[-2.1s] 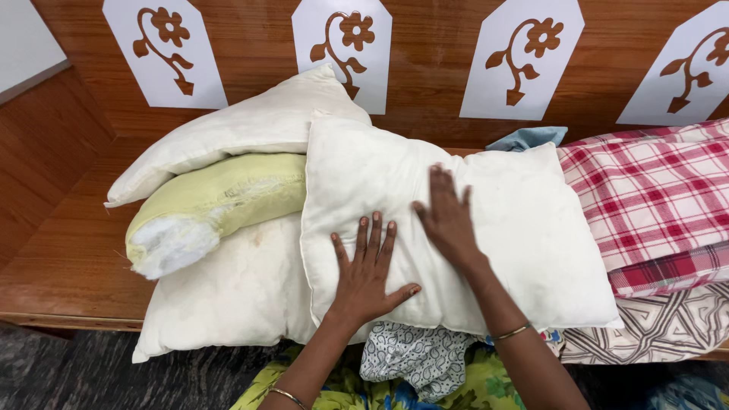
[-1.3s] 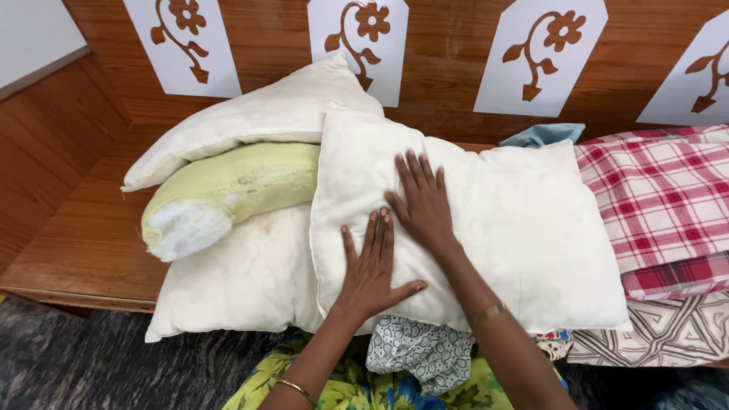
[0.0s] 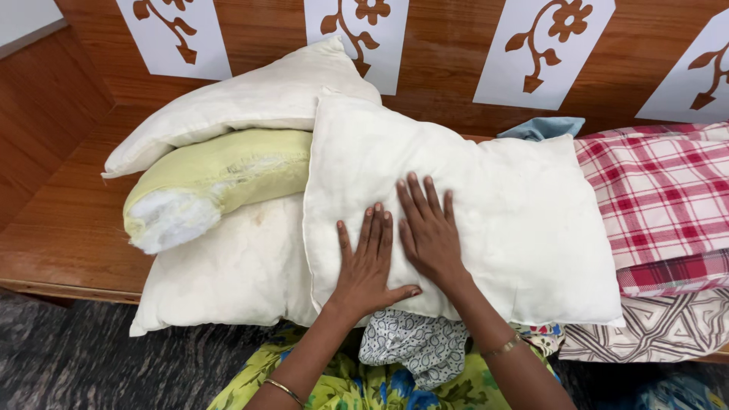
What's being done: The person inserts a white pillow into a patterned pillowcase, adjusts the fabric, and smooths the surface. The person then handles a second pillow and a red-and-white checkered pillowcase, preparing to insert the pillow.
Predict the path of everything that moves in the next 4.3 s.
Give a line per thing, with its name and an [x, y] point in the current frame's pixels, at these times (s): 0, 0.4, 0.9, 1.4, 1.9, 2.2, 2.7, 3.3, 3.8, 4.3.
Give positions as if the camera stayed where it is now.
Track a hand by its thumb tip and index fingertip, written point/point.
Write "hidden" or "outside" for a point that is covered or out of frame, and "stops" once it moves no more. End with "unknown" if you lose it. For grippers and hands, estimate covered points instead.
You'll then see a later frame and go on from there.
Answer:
white rectangular pillow: [458, 223] [461, 224] [460, 227] [460, 221] [464, 222] [463, 229] [612, 163] [609, 215] stops
grey-and-white paisley pillowcase: [415, 346] [415, 346] [415, 346] [415, 346] [415, 346] [415, 346] [415, 346] [436, 320] [328, 283] [318, 238]
left hand: [422, 290]/[383, 214] [422, 286]/[386, 210] [422, 294]/[389, 210] [420, 287]/[387, 211] [400, 303]/[401, 224] [396, 282]/[404, 224] [431, 285]/[408, 240] [399, 247]/[392, 238] [221, 222]/[216, 223] [232, 220]/[218, 205]
right hand: [402, 221]/[403, 182] [385, 160]/[396, 127] [453, 177]/[473, 151] [403, 222]/[437, 158] [437, 194]/[456, 141] [435, 194]/[458, 150] [565, 125]/[595, 79] [451, 257]/[446, 199] [392, 213]/[401, 210] [373, 137]/[383, 117]

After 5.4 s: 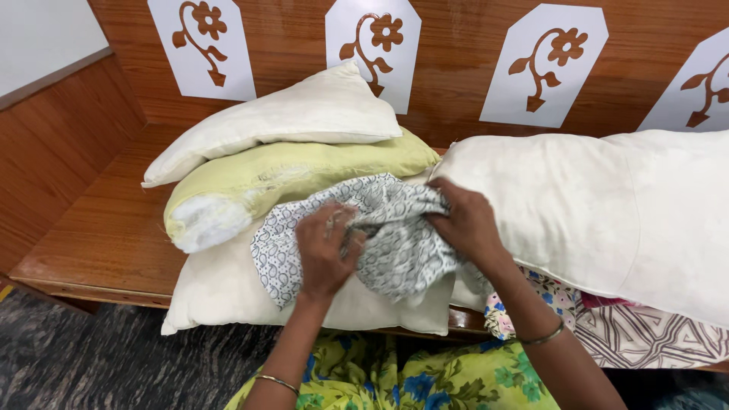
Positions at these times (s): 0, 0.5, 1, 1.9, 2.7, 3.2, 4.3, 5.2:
white rectangular pillow: [604, 216] [604, 216] [604, 216] [604, 216] [604, 216] [604, 216] [614, 237] [587, 255]
grey-and-white paisley pillowcase: [364, 233] [380, 210] [381, 204] [430, 217] [455, 171] [358, 173] [336, 171] [340, 148]
left hand: [362, 231]/[352, 212] [399, 248]/[392, 240] [400, 238]/[392, 239] [360, 253]/[379, 222] [231, 145]/[160, 95] [365, 152]/[336, 114] [353, 221]/[354, 218] [337, 227]/[341, 190]
right hand: [430, 214]/[430, 190] [469, 178]/[459, 161] [409, 291]/[418, 212] [523, 214]/[526, 192] [566, 161]/[567, 151] [448, 190]/[451, 153] [521, 287]/[473, 244] [455, 179]/[462, 175]

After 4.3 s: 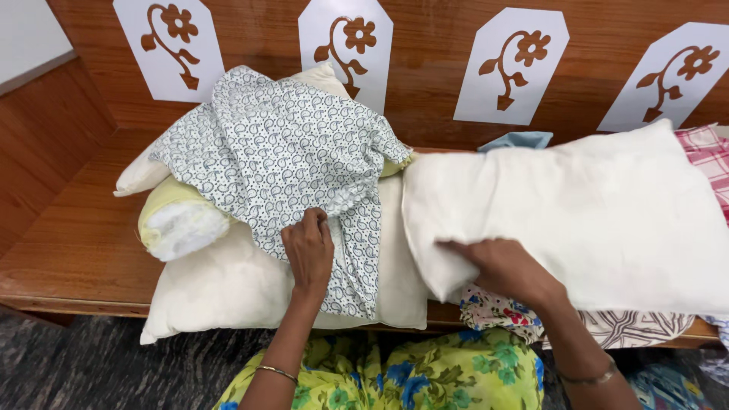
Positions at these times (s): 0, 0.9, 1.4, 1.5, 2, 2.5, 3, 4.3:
white rectangular pillow: [569, 222] [551, 240] [554, 240] [549, 241] [508, 238] [502, 235] [496, 234] [466, 245]
grey-and-white paisley pillowcase: [290, 171] [292, 156] [294, 163] [292, 161] [291, 153] [288, 154] [278, 162] [274, 153]
left hand: [323, 219]/[324, 215] [308, 225]/[309, 189] [324, 227]/[330, 191] [324, 226]/[332, 189] [333, 234]/[356, 203] [341, 233]/[363, 210] [311, 255]/[328, 236] [338, 257]/[337, 250]
right hand: [483, 274]/[438, 235] [423, 173]/[431, 169] [422, 201]/[433, 173] [416, 202]/[425, 176] [407, 141]/[425, 132] [396, 178]/[410, 148] [393, 228]/[395, 214] [328, 254]/[322, 215]

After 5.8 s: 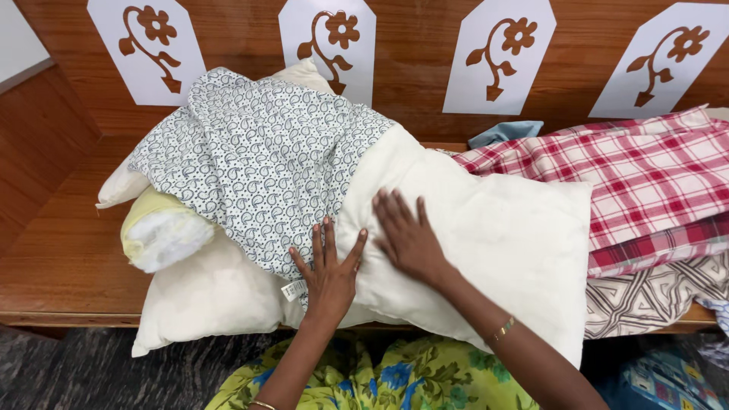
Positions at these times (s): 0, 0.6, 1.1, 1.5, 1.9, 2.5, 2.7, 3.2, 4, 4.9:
white rectangular pillow: [467, 239] [466, 252] [466, 227] [449, 223] [452, 232] [459, 235] [469, 235] [461, 234] [463, 225] [459, 238]
grey-and-white paisley pillowcase: [268, 159] [265, 160] [284, 151] [268, 146] [295, 151] [323, 140] [358, 138] [334, 140] [327, 147] [313, 146]
left hand: [353, 263]/[366, 232] [335, 273]/[363, 234] [372, 204]/[381, 160] [388, 115]/[379, 101] [445, 146]/[447, 125] [371, 189]/[375, 177] [357, 199]/[345, 174] [352, 202]/[338, 188] [334, 217]/[338, 201] [324, 220]/[323, 189]
right hand: [375, 243]/[378, 203] [387, 177]/[420, 136] [419, 152]/[428, 147] [417, 149]/[424, 143] [437, 146]/[447, 144] [464, 133]/[475, 148] [487, 127]/[496, 145] [449, 143]/[456, 139] [378, 290]/[387, 220] [422, 199]/[430, 178]

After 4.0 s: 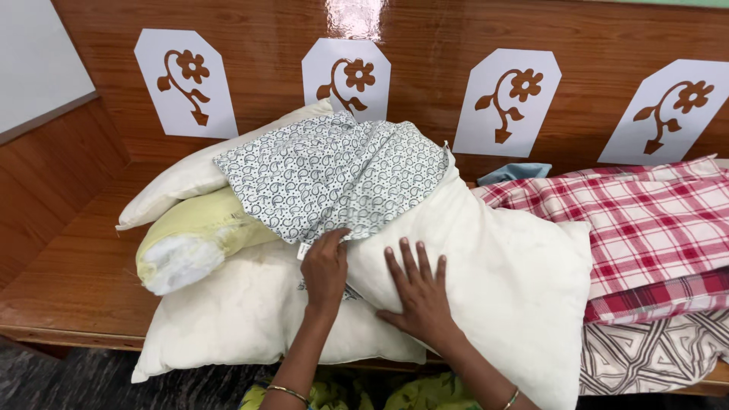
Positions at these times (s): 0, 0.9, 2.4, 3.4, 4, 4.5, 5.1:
white rectangular pillow: [461, 256] [457, 268] [437, 277] [418, 284] stops
grey-and-white paisley pillowcase: [336, 180] [323, 179] [336, 186] [348, 185] [363, 190] [361, 195] [368, 195]
left hand: [340, 245]/[344, 230] [330, 247]/[331, 217] [372, 268]/[344, 273] [460, 193]/[469, 186] [420, 248]/[428, 224] [402, 277]/[399, 255] [405, 281]/[401, 261]
right hand: [379, 317]/[389, 249] [422, 231]/[430, 211] [431, 223]/[446, 216] [430, 258]/[449, 243] [439, 245]/[469, 235] [403, 245]/[406, 216] [401, 250]/[410, 216]

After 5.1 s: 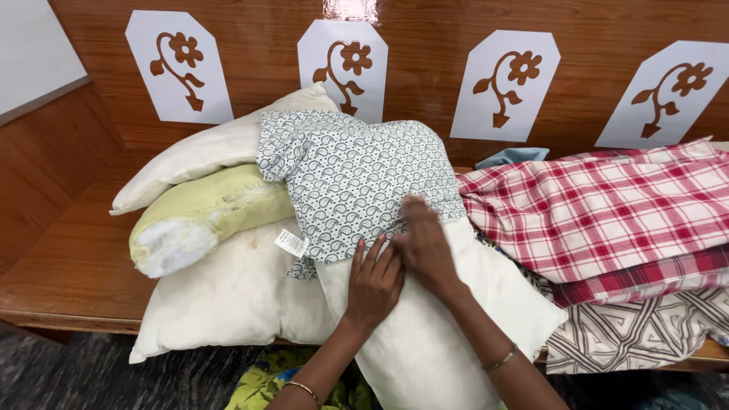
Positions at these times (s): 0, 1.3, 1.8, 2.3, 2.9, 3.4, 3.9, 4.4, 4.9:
white rectangular pillow: [410, 268] [417, 265] [428, 279] [411, 275] [421, 296] [424, 293] [420, 288] [443, 268] [482, 214]
grey-and-white paisley pillowcase: [364, 182] [367, 178] [374, 194] [359, 189] [397, 203] [382, 204] [382, 202] [407, 183] [424, 85]
left hand: [402, 267]/[398, 247] [366, 270]/[348, 255] [359, 274]/[371, 263] [360, 272]/[369, 261] [363, 275]/[373, 259] [380, 299]/[374, 296] [384, 280]/[378, 250] [372, 274]/[368, 249] [360, 265]/[359, 247]
right hand: [397, 236]/[407, 203] [364, 244]/[360, 238] [385, 302]/[384, 295] [446, 221]/[434, 210] [469, 285]/[469, 273] [458, 270]/[453, 263] [439, 246]/[472, 220] [495, 194]/[517, 181] [407, 175]/[398, 144]

